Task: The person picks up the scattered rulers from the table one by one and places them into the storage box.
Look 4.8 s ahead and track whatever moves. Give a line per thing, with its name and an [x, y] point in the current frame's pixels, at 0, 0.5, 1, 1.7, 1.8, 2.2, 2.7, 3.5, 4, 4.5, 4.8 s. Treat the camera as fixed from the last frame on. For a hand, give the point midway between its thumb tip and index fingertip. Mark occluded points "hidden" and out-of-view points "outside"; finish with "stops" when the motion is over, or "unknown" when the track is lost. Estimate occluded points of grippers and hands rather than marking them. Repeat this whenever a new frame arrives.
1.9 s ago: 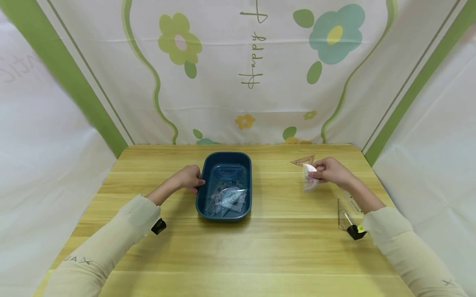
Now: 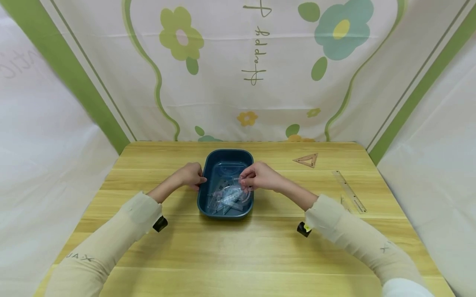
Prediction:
clear plastic protractor: [241, 188] [234, 195] stops
right hand: [241, 184] [233, 193] [231, 189] [257, 182] [263, 181] [285, 172] [302, 161] [310, 162] stops

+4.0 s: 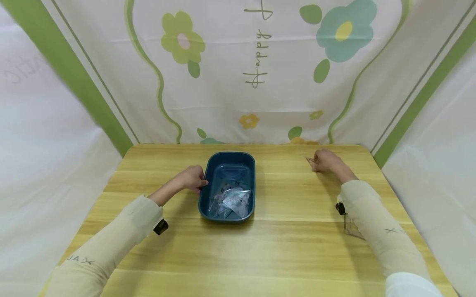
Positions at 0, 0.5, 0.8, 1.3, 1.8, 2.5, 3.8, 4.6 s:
small pink triangle ruler: [312, 162] [312, 163] [312, 166] [312, 165] [306, 167] [281, 177] [230, 196] [223, 202]
right hand: [315, 164] [317, 168] [314, 166] [312, 160] [307, 161] [280, 172] [232, 194] [228, 196]

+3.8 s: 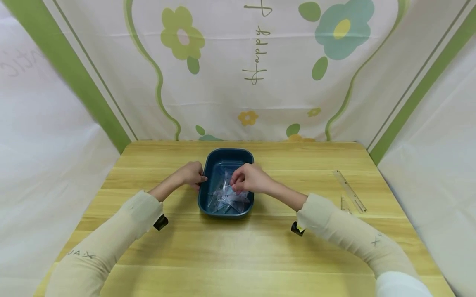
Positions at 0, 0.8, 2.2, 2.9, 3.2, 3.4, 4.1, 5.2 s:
small pink triangle ruler: [231, 190] [224, 197] hidden hidden hidden hidden hidden hidden
long clear triangle ruler: [349, 221] [349, 221] [349, 221] [349, 221] [349, 216] [349, 216] [346, 218] [335, 211]
right hand: [231, 190] [227, 192] [307, 193] [347, 216] [352, 220] [352, 222] [352, 224] [339, 212]

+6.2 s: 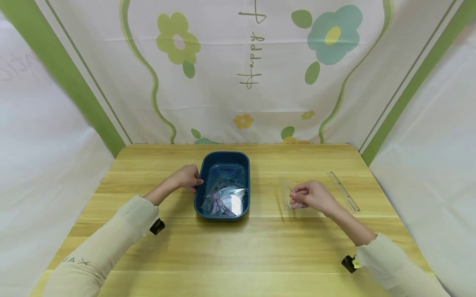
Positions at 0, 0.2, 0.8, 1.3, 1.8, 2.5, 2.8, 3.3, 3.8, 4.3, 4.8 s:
long clear triangle ruler: [292, 197] [282, 195] [261, 182] [246, 173] [238, 173] [235, 175] [232, 178] hidden hidden hidden hidden
right hand: [293, 197] [284, 193] [263, 182] [248, 177] [238, 173] [235, 171] [235, 169] [243, 169] [266, 171] [291, 176] [318, 180]

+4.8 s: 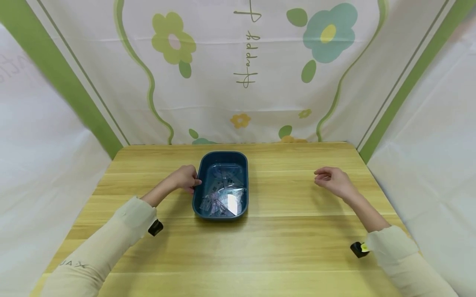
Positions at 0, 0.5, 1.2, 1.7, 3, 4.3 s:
clear straight ruler: [342, 189] [342, 189] [342, 189] [345, 186] [311, 183] [252, 178]
right hand: [316, 178] [338, 183] [343, 191] [345, 188] [309, 181] [252, 178]

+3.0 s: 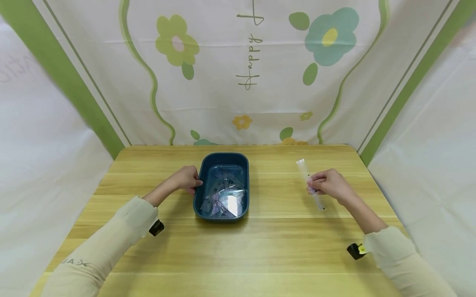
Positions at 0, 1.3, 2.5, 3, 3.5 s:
clear straight ruler: [312, 185] [254, 179] [216, 185] [216, 189] hidden
right hand: [310, 183] [254, 179] [217, 183] [220, 181] [235, 174]

